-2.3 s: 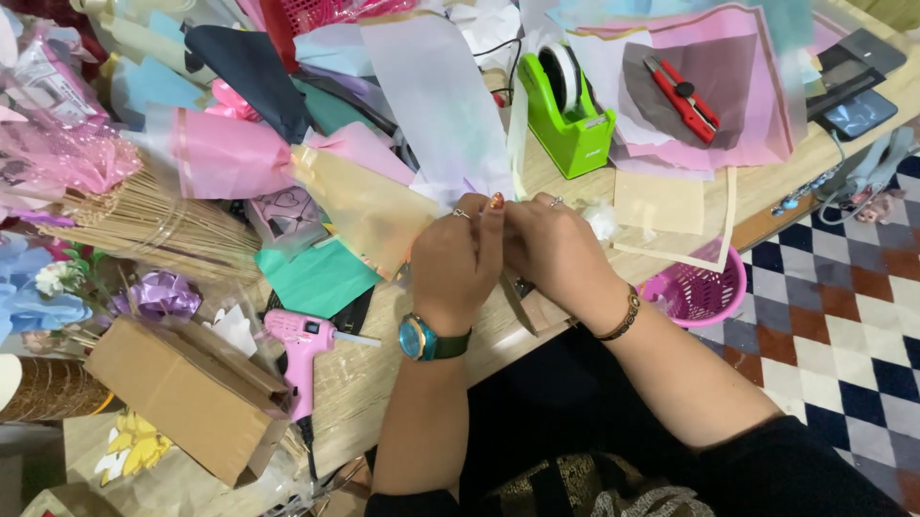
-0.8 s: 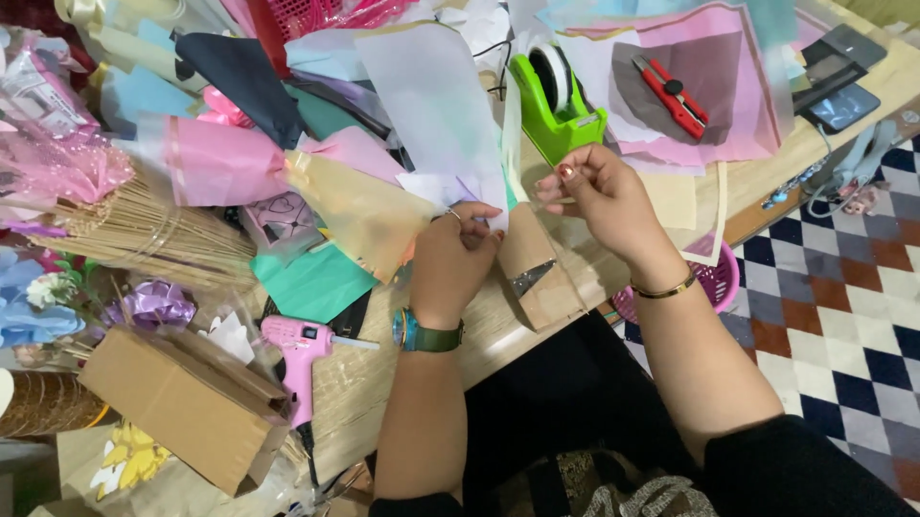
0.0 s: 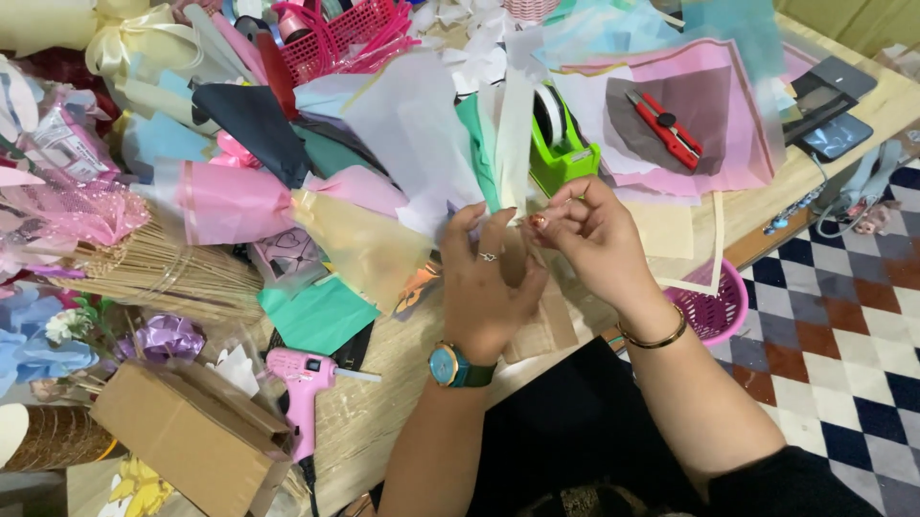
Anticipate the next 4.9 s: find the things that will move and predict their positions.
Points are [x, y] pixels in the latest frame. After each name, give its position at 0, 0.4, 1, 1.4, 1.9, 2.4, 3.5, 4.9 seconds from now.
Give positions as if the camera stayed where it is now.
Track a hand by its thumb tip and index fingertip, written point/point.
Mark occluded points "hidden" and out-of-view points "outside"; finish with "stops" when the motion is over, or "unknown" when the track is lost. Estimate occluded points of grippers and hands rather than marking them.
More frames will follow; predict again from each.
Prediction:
translucent white wrapping sheet with gold edge: [410, 141] [393, 154] [402, 138] [412, 137] [406, 139] [401, 143] [411, 139] [546, 104]
cardboard bouquet base with green and blue wraps: [496, 194] [480, 190] [489, 201] [494, 197] [492, 201] [490, 199] [493, 223] [524, 306]
left hand: [528, 262]/[511, 210] [522, 250]/[497, 205] [518, 247]/[507, 218] [540, 250]/[535, 242] [539, 250]/[533, 242] [536, 251]/[530, 242] [470, 238]/[462, 223] [472, 232]/[487, 220]
right hand: [541, 221]/[550, 200] [519, 216]/[528, 194] [577, 201]/[586, 180] [596, 223]/[595, 212] [589, 278]/[586, 209] [574, 275]/[581, 218] [513, 269]/[524, 217] [517, 218]/[516, 210]

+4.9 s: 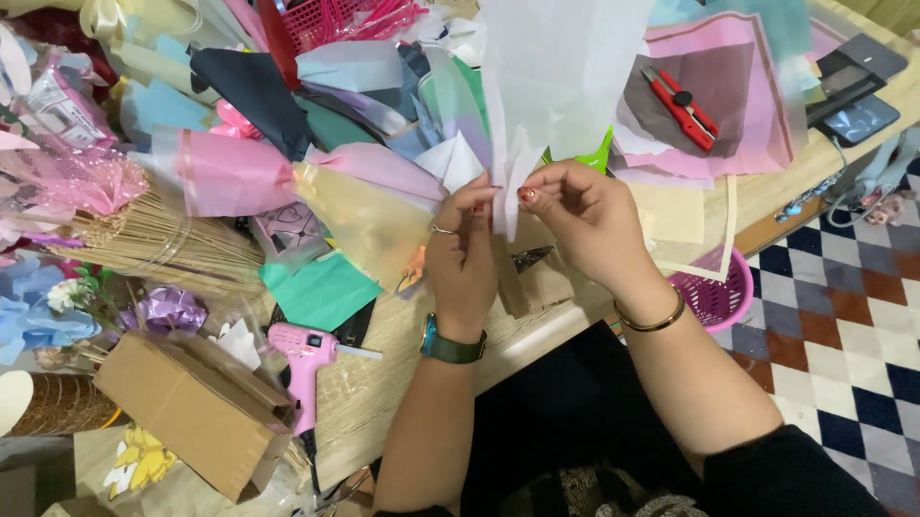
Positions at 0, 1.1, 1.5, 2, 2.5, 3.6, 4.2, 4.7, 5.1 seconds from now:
translucent white wrapping sheet with gold edge: [558, 72] [440, 102] [416, 139] [487, 99] [517, 85] [469, 138] [490, 127] [499, 156] [501, 150]
left hand: [476, 205]/[493, 193] [489, 201]/[484, 210] [506, 212]/[461, 197] [513, 215]/[485, 202] [513, 215]/[497, 201] [557, 257]/[526, 224] [533, 235]/[518, 223] [537, 244]/[523, 233] [519, 229]/[511, 224]
right hand: [523, 193]/[522, 184] [521, 215]/[506, 207] [533, 214]/[516, 201] [540, 222]/[535, 219] [554, 235]/[542, 233] [545, 241]/[532, 226] [558, 243]/[545, 234] [588, 243]/[577, 244] [633, 224]/[619, 218]

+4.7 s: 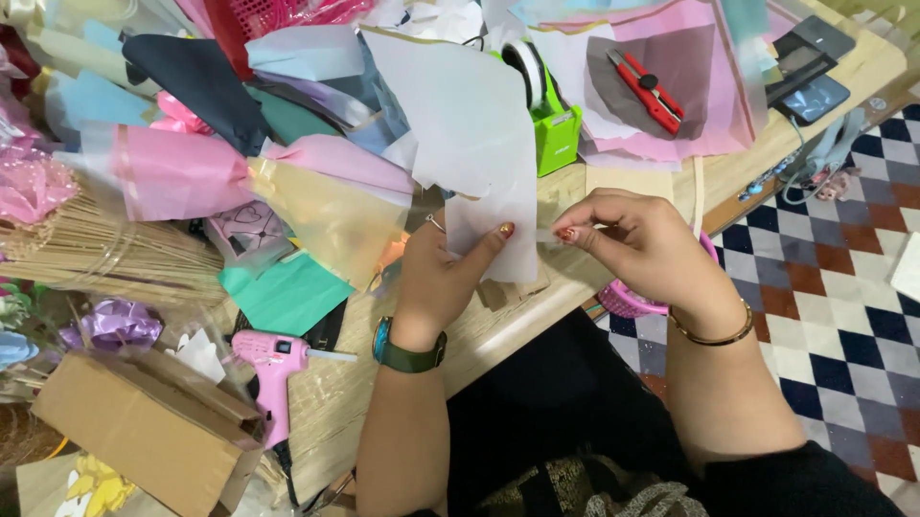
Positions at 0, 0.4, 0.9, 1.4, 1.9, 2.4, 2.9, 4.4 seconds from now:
translucent white wrapping sheet with gold edge: [467, 144] [469, 137] [424, 139] [434, 146] [467, 144] [480, 179] [471, 157] [454, 225]
left hand: [512, 234]/[497, 223] [492, 220]/[484, 215] [468, 198]/[451, 193] [473, 200]/[457, 197] [496, 218]/[476, 200] [420, 175]/[444, 166] [449, 187]/[431, 175] [394, 201]/[439, 197]
right hand: [564, 231]/[553, 232] [608, 209]/[593, 204] [603, 187]/[593, 177] [577, 257]/[563, 208] [557, 211]/[549, 162] [520, 208]/[519, 190] [554, 197]/[536, 184] [612, 150]/[606, 142]

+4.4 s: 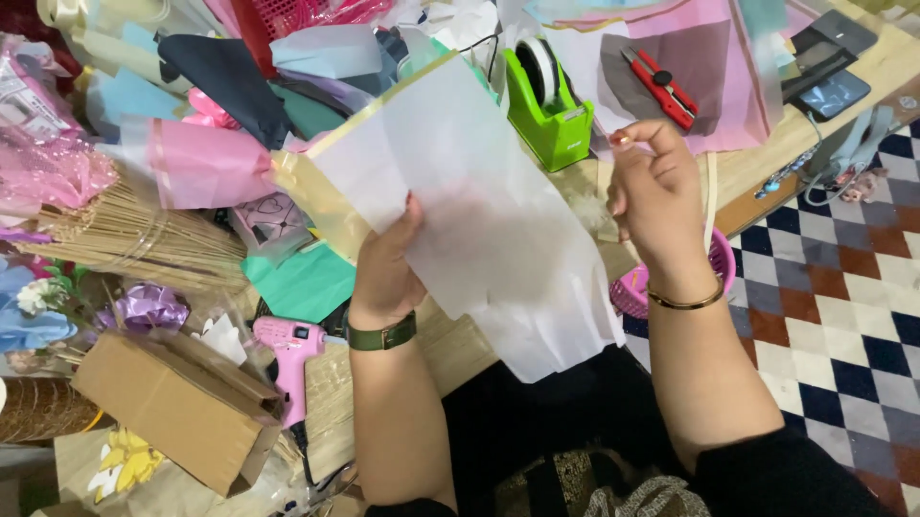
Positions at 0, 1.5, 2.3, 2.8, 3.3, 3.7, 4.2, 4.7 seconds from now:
translucent white wrapping sheet with gold edge: [467, 215] [522, 227] [533, 243] [550, 292] [554, 300] [549, 302] [576, 326] [567, 313]
left hand: [410, 191]/[453, 188] [492, 194]/[506, 203] [453, 193]/[475, 198] [498, 206]/[493, 205] [516, 206]/[525, 211] [530, 232]/[548, 211] [549, 258]/[568, 229] [537, 256]/[557, 228]
right hand: [624, 143]/[618, 136] [561, 206]/[562, 181] [560, 220]/[564, 175] [543, 209]/[540, 184] [526, 193]/[528, 179] [543, 213]/[539, 207] [569, 221]/[564, 223] [547, 256]/[554, 217]

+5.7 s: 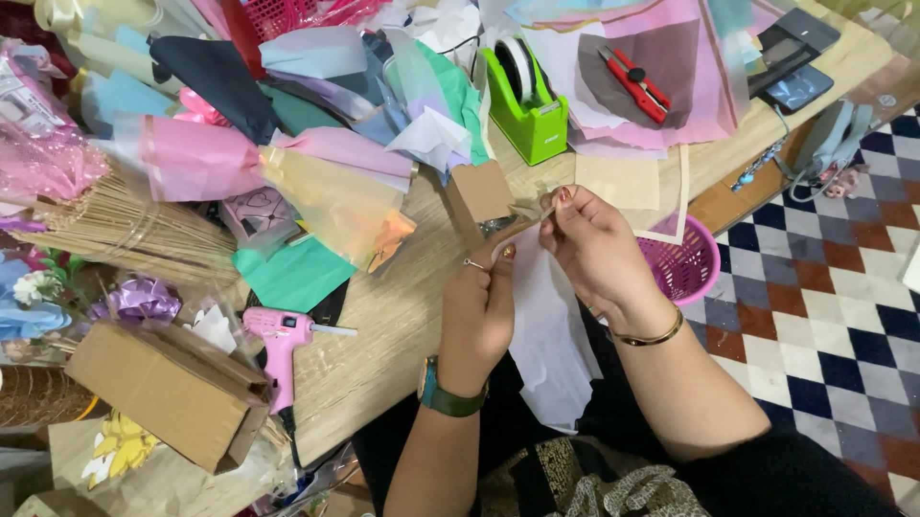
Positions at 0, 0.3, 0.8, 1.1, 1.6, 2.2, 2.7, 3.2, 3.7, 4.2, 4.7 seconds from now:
translucent white wrapping sheet with gold edge: [543, 316] [542, 319] [533, 317] [494, 308] [486, 302] [486, 285] [532, 219] [541, 193] [507, 163] [659, 39] [602, 25]
left hand: [508, 245]/[529, 221] [503, 236]/[521, 232] [486, 254]/[509, 255] [422, 253]/[441, 242] [406, 261]/[422, 253] [425, 253]/[441, 238] [483, 237]/[492, 236] [507, 238]/[512, 263] [481, 207]/[479, 214] [605, 53]/[593, 18] [575, 72]/[578, 74]
right hand: [564, 197]/[551, 207] [567, 191]/[559, 199] [588, 179]/[579, 193] [674, 144]/[658, 151] [561, 210]/[558, 210] [569, 195]/[568, 153] [588, 167]/[587, 169] [602, 156]/[620, 103] [591, 193]/[579, 208] [820, 39]/[739, 34] [647, 101]/[650, 110]

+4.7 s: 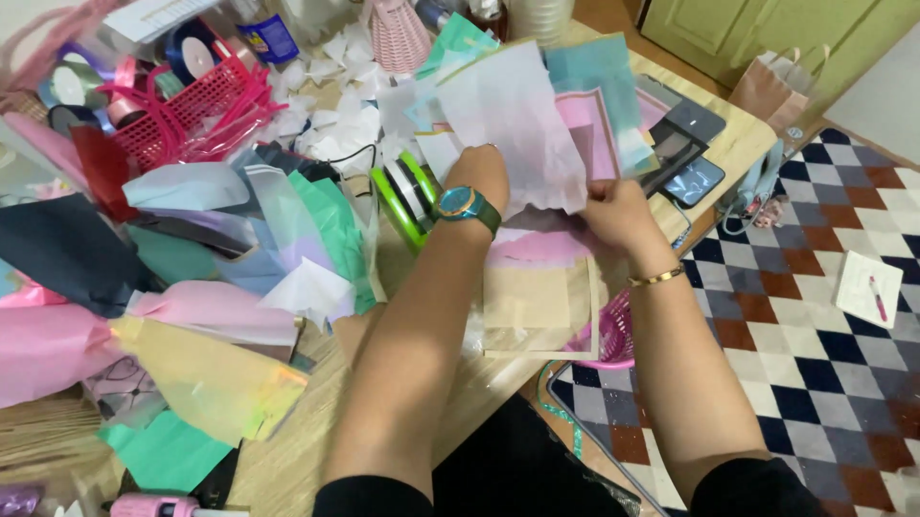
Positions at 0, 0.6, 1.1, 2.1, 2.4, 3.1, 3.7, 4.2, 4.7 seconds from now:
translucent white wrapping sheet with gold edge: [510, 126] [527, 173] stops
cardboard bouquet base with green and blue wraps: [345, 294] [345, 294] [345, 294] [346, 323] [332, 316] [348, 304] [348, 304] [340, 302] [337, 306]
small folded white paper: [312, 292] [312, 292] [312, 292] [312, 292] [301, 295] [351, 312] [376, 224] [349, 170] hidden
left hand: [488, 177]/[492, 178] [491, 178]/[486, 174] [330, 328]/[319, 332] [368, 356]/[337, 342] [364, 360]/[337, 350] [330, 345]/[303, 296] [343, 248]/[320, 223] [309, 294]/[293, 273] [314, 300]/[296, 284]
right hand: [564, 202]/[571, 207] [531, 220]/[550, 199] [431, 319]/[434, 262] [377, 334]/[370, 297] [351, 302]/[352, 289] [389, 310]/[388, 301] [401, 225]/[394, 203] [370, 213]/[365, 162] [336, 161]/[294, 135]

